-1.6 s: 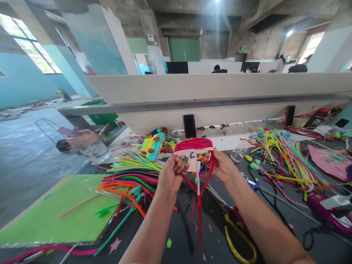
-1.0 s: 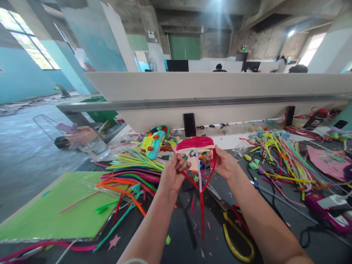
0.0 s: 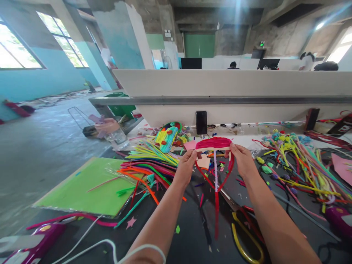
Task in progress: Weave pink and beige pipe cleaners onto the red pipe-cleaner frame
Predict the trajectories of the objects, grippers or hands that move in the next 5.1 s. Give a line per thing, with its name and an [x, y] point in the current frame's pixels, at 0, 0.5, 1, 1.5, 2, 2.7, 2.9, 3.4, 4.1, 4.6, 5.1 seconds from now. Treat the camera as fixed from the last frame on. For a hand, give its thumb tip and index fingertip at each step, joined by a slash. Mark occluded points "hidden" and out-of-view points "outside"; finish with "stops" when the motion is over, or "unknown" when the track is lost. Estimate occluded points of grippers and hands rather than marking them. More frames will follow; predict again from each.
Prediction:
red pipe-cleaner frame with pink weaving: [216, 166] [216, 167] [215, 170] [214, 170] [212, 173] [216, 177] [213, 174] [212, 202] [161, 258] [167, 237] [197, 211]
left hand: [197, 151]/[200, 156] [199, 154]/[200, 160] [201, 156]/[202, 162] [202, 157]/[203, 159] [204, 158]/[203, 161] [204, 159]/[205, 160] [202, 156]/[202, 158] [192, 174]/[194, 174] [166, 183]/[182, 200] [168, 176]/[183, 193] [177, 179]/[190, 178]
right hand: [232, 144]/[227, 151] [230, 145]/[226, 152] [220, 152]/[219, 151] [219, 154]/[218, 151] [217, 157]/[214, 153] [217, 155]/[214, 152] [223, 149]/[223, 141] [239, 172]/[228, 169] outside [189, 245]/[187, 246] [199, 218]/[193, 215]

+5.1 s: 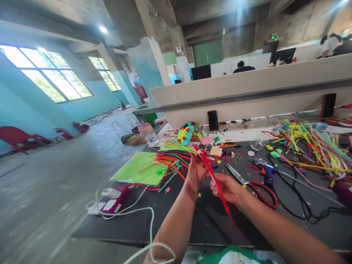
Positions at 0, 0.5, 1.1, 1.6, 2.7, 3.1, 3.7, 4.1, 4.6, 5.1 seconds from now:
red pipe-cleaner frame with pink weaving: [211, 173] [222, 170] [230, 178] [229, 179] [230, 182] stops
left hand: [197, 152]/[205, 154] [208, 157]/[208, 161] [220, 167]/[217, 171] [218, 166]/[216, 170] [219, 164]/[217, 171] [220, 163]/[220, 170] [221, 164]/[220, 169] [220, 165]/[218, 171] [219, 165]/[215, 172] [214, 166]/[215, 173]
right hand: [213, 177]/[209, 177] [243, 152]/[234, 152] [234, 160]/[233, 158] [234, 161]/[233, 158] [233, 161]/[231, 161] [232, 159]/[231, 163] [230, 162]/[229, 164] [230, 160]/[230, 167] [229, 165]/[229, 170] [232, 164]/[231, 167]

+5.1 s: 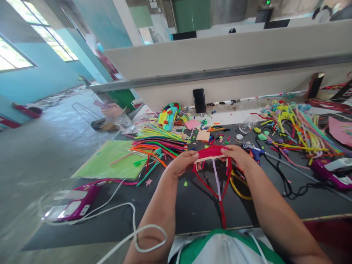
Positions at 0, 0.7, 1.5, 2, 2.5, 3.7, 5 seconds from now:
red pipe-cleaner frame with pink weaving: [216, 172] [216, 173] [225, 161] [226, 148] [218, 142] [213, 146] [201, 150]
left hand: [200, 154]/[201, 161] [203, 156]/[200, 161] [196, 146]/[201, 147] [219, 164]/[217, 167] [215, 158]/[213, 159] [207, 153]/[206, 151] [179, 141]/[181, 145]
right hand: [220, 150]/[219, 153] [220, 151]/[220, 155] [243, 133]/[240, 135] [258, 130]/[248, 129] [240, 136]/[235, 135] [219, 148]/[215, 146] [206, 163]/[204, 160]

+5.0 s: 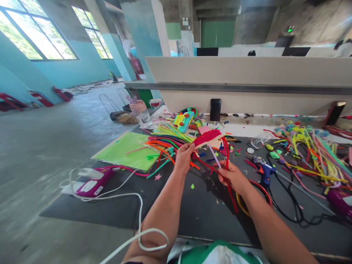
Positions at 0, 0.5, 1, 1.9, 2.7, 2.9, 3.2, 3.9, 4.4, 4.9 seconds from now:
red pipe-cleaner frame with pink weaving: [215, 155] [215, 156] [226, 150] [224, 151] [227, 148] [228, 147] [228, 148] [224, 147] [231, 159] [229, 178]
left hand: [196, 144]/[196, 148] [195, 143]/[196, 146] [208, 149]/[207, 151] [220, 158]/[218, 160] [222, 160]/[221, 162] [227, 166]/[227, 166] [233, 172]/[231, 170] [229, 168]/[228, 168] [231, 178]/[228, 178] [225, 192]/[217, 197]
right hand: [218, 169]/[216, 166] [219, 167]/[217, 165] [229, 159]/[227, 157] [227, 159]/[226, 160] [230, 159]/[228, 158] [231, 159]/[229, 158] [229, 159]/[229, 157] [241, 154]/[238, 150] [255, 157]/[260, 154] [257, 157]/[265, 151]

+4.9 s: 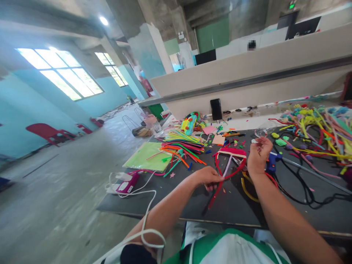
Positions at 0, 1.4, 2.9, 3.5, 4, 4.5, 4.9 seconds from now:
red pipe-cleaner frame with pink weaving: [228, 166] [231, 164] [229, 166] [230, 166] [223, 163] [221, 163] [225, 163]
beige pipe cleaner: hidden hidden [258, 150] [251, 153] [242, 150] [232, 152] [227, 155]
left hand: [226, 179]/[221, 185] [216, 122]/[214, 120] [228, 162]/[228, 159] [227, 162]/[229, 160] [218, 156]/[219, 157] [217, 152]/[218, 153] [217, 147]/[217, 148]
right hand: [253, 145]/[261, 137] [247, 144]/[245, 140] [277, 142]/[269, 143] [265, 144]/[259, 146] [266, 141]/[259, 144] [250, 144]/[248, 147] [240, 148]/[242, 154]

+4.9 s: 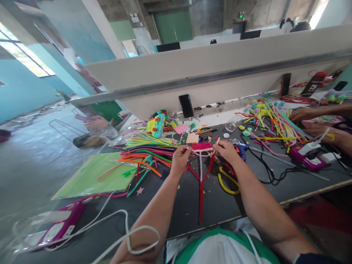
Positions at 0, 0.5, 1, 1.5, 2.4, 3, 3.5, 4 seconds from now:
red pipe-cleaner frame with pink weaving: [201, 165] [203, 168] [202, 168] [200, 170] [198, 170] [205, 175] [204, 173] [203, 171]
beige pipe cleaner: [202, 155] [205, 158] [203, 157] [200, 158] [197, 159] [205, 160] [203, 158] [204, 163]
left hand: [192, 148]/[191, 149] [192, 148]/[194, 150] [192, 150]/[191, 149] [187, 147]/[186, 147] [183, 147]/[183, 147] [191, 148]/[192, 148] [189, 148]/[189, 147] [200, 153]/[203, 153]
right hand: [215, 145]/[217, 151] [214, 147]/[211, 147] [209, 148]/[204, 147] [209, 151]/[208, 152] [208, 150]/[204, 149] [216, 149]/[217, 151] [212, 141]/[209, 142] [209, 146]/[205, 143]

